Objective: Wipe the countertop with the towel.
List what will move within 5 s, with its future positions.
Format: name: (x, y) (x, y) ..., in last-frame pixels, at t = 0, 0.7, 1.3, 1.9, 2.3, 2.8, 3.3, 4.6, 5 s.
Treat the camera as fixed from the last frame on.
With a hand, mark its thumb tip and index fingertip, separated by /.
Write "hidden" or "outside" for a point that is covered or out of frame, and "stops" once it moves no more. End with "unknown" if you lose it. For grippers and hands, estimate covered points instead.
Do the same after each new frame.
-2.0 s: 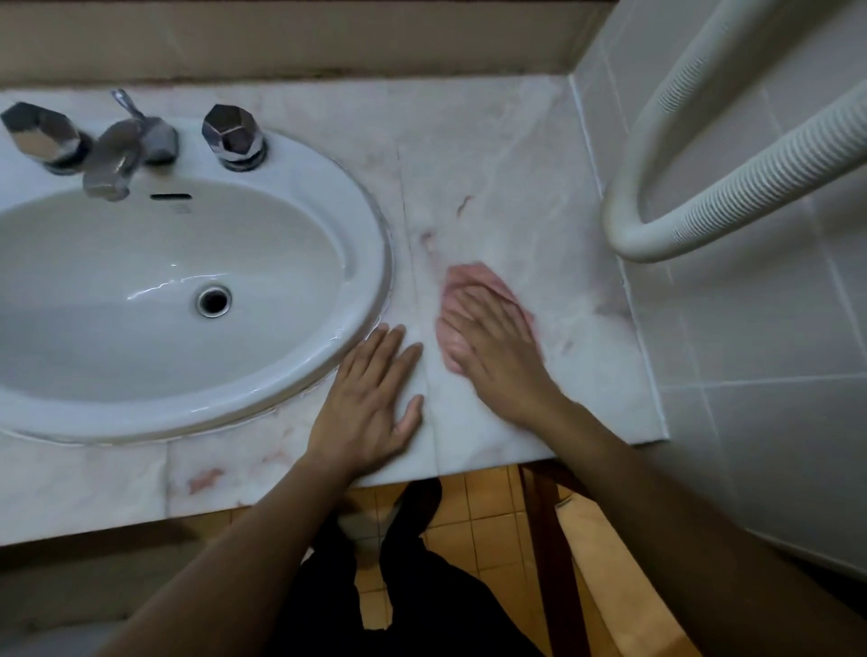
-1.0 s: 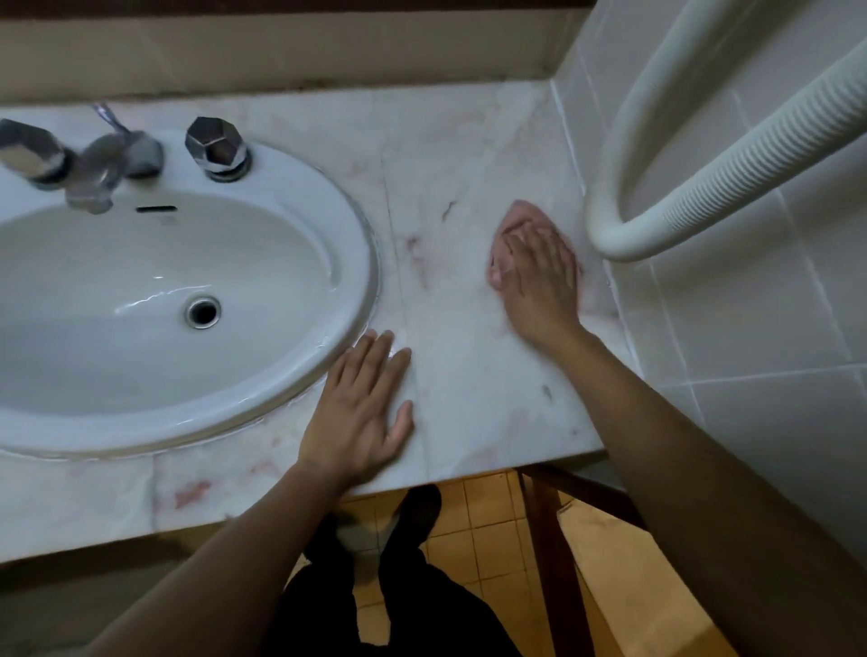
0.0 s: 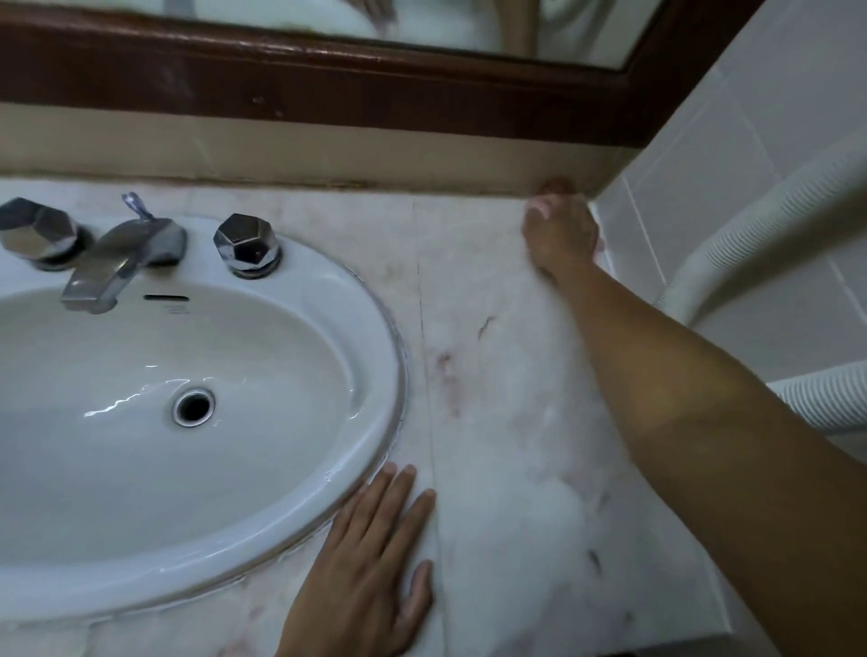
pink striped towel: (559, 221) (576, 309) (578, 253) (583, 327) (613, 436) (682, 596) (436, 512) outside outside
left hand: (423, 564)/(426, 494) (422, 563)/(423, 494) (424, 562)/(425, 493) (419, 556)/(420, 492) (415, 550)/(412, 484) (404, 555)/(412, 492) outside/(143, 655) outside outside
right hand: (536, 214)/(535, 213) (545, 327)/(549, 306) (547, 247)/(549, 236) (557, 339)/(560, 312) (597, 455)/(587, 420) (630, 633)/(645, 571) (401, 536)/(408, 476) outside outside

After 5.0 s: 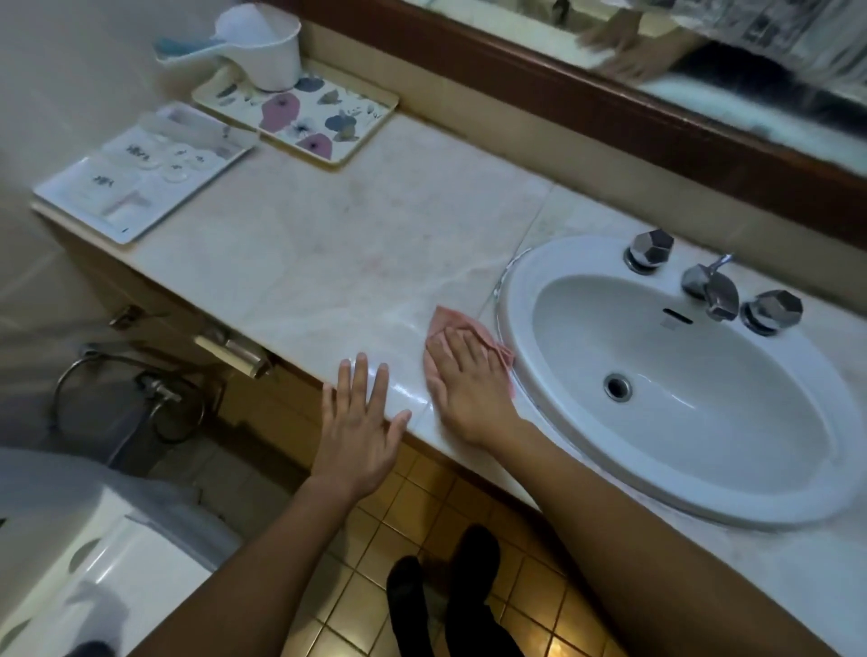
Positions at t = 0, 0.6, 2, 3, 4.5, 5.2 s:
pink striped towel: (465, 350) (539, 218) (414, 147) (293, 177) (495, 405) (334, 265)
left hand: (404, 410)/(379, 360) (391, 329)/(371, 309) (405, 284)/(391, 254) (217, 264)/(202, 240) (304, 315)/(296, 280) (260, 309)/(262, 280)
right hand: (434, 372)/(436, 333) (518, 228)/(528, 223) (391, 158)/(388, 153) (276, 189)/(279, 185) (463, 421)/(481, 402) (303, 278)/(311, 260)

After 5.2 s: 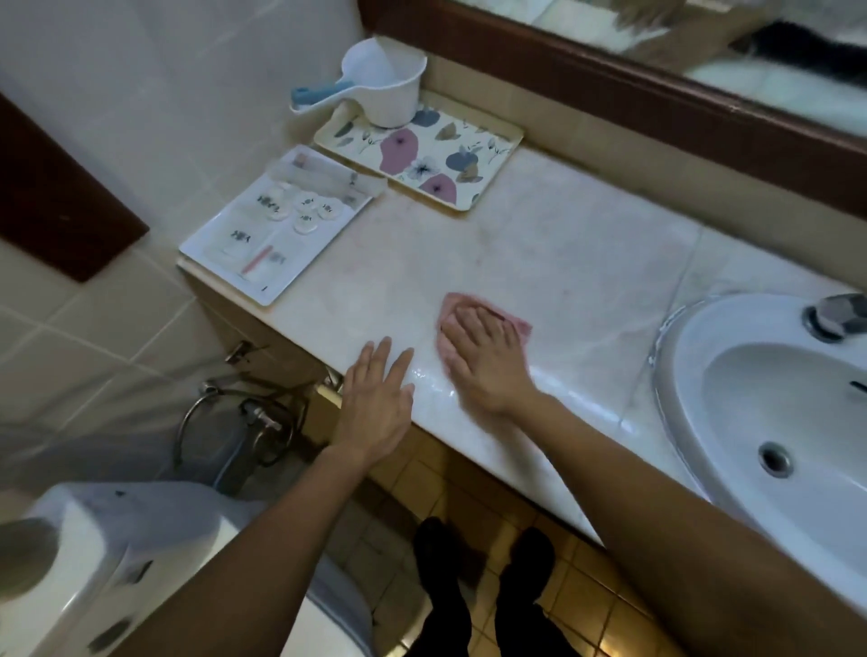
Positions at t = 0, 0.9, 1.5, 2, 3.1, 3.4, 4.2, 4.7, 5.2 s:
pink striped towel: (481, 332) (748, 258) outside outside (731, 255) (609, 344) (595, 455) (623, 506) (718, 571)
left hand: (407, 380)/(405, 345) (652, 308)/(656, 275) (651, 307)/(638, 281) (658, 306)/(641, 277) (647, 294)/(642, 265) (509, 332)/(493, 303) (441, 352)/(426, 316) (440, 351)/(425, 315) (456, 368)/(443, 331)
right hand: (455, 351)/(451, 322) (750, 266)/(740, 267) outside outside (713, 267)/(728, 276) (584, 382)/(569, 350) (575, 480)/(582, 429) (605, 527)/(614, 472) (695, 587)/(710, 535)

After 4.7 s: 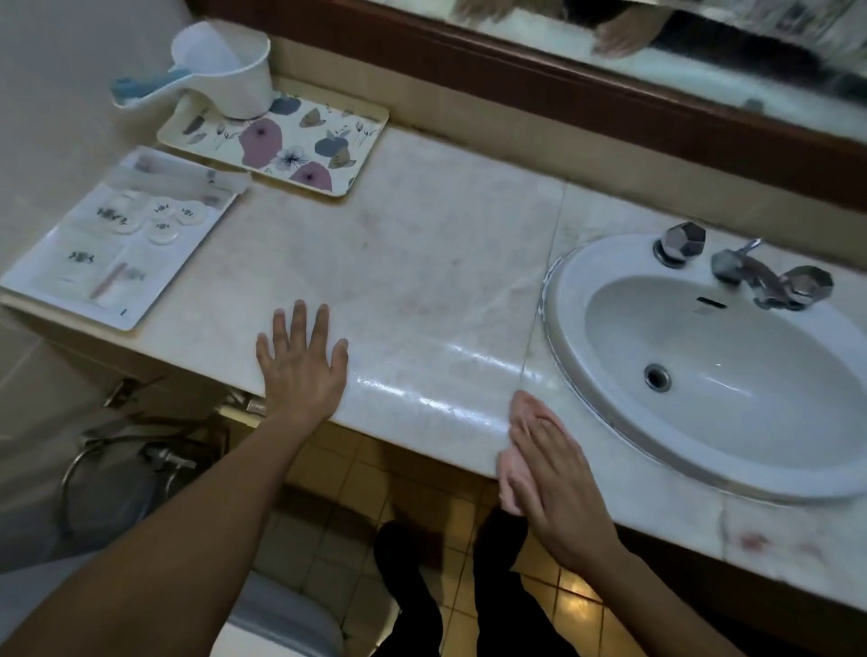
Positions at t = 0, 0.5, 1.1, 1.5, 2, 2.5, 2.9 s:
pink striped towel: (531, 447) (618, 481) outside (820, 544) (474, 415) (204, 321) (367, 367)
left hand: (338, 342)/(317, 309) (358, 355)/(338, 321) (552, 457)/(536, 407) (570, 461)/(543, 404) (354, 429)/(339, 397) (164, 434)/(164, 420) (274, 401)/(270, 375)
right hand: (519, 471)/(519, 419) (602, 500)/(608, 453) outside (800, 559)/(806, 519) (456, 442)/(466, 394) (185, 351)/(191, 310) (351, 395)/(360, 339)

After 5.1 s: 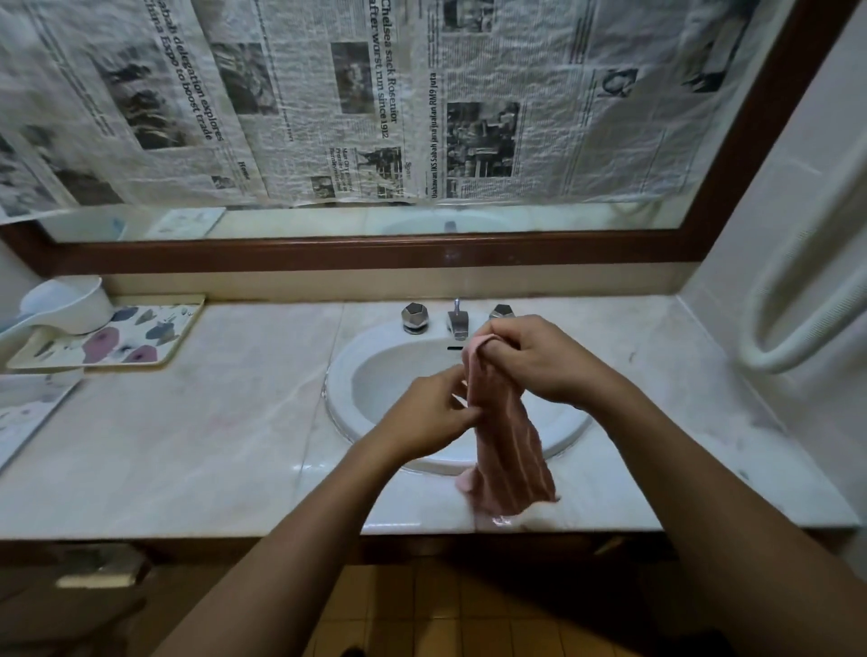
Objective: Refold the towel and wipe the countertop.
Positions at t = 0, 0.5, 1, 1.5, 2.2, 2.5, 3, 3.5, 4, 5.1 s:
pink striped towel: (501, 433) (496, 421) (469, 435) (483, 385) (485, 417) (505, 425) (528, 428) (664, 425) (652, 390) (710, 491)
left hand: (483, 412)/(487, 392) (395, 366)/(410, 380) (395, 419)/(391, 387) (370, 322)/(379, 326) (396, 399)/(407, 376) (400, 388)/(399, 398) (522, 367)/(538, 386) (561, 489)/(572, 470) (600, 487)/(597, 451) (591, 488)/(590, 456)
right hand: (485, 344)/(472, 360) (579, 401)/(582, 398) (552, 383)/(547, 353) (567, 336)/(560, 320) (553, 401)/(545, 375) (582, 397)/(586, 407) (560, 443)/(537, 420) (656, 483)/(634, 470) (637, 391)/(655, 373) (668, 472)/(703, 453)

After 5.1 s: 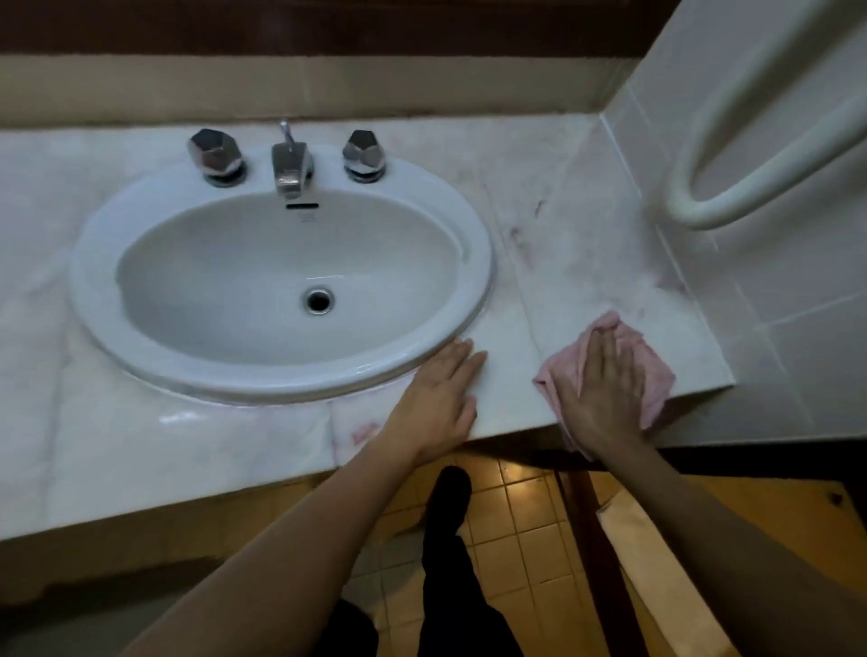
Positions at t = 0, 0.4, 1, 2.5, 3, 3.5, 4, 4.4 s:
pink striped towel: (604, 379) (318, 451) outside outside outside outside outside outside
left hand: (474, 396)/(476, 353) (80, 556)/(55, 510) outside outside outside outside outside outside
right hand: (563, 364)/(603, 332) (248, 490)/(280, 427) outside outside outside outside outside outside

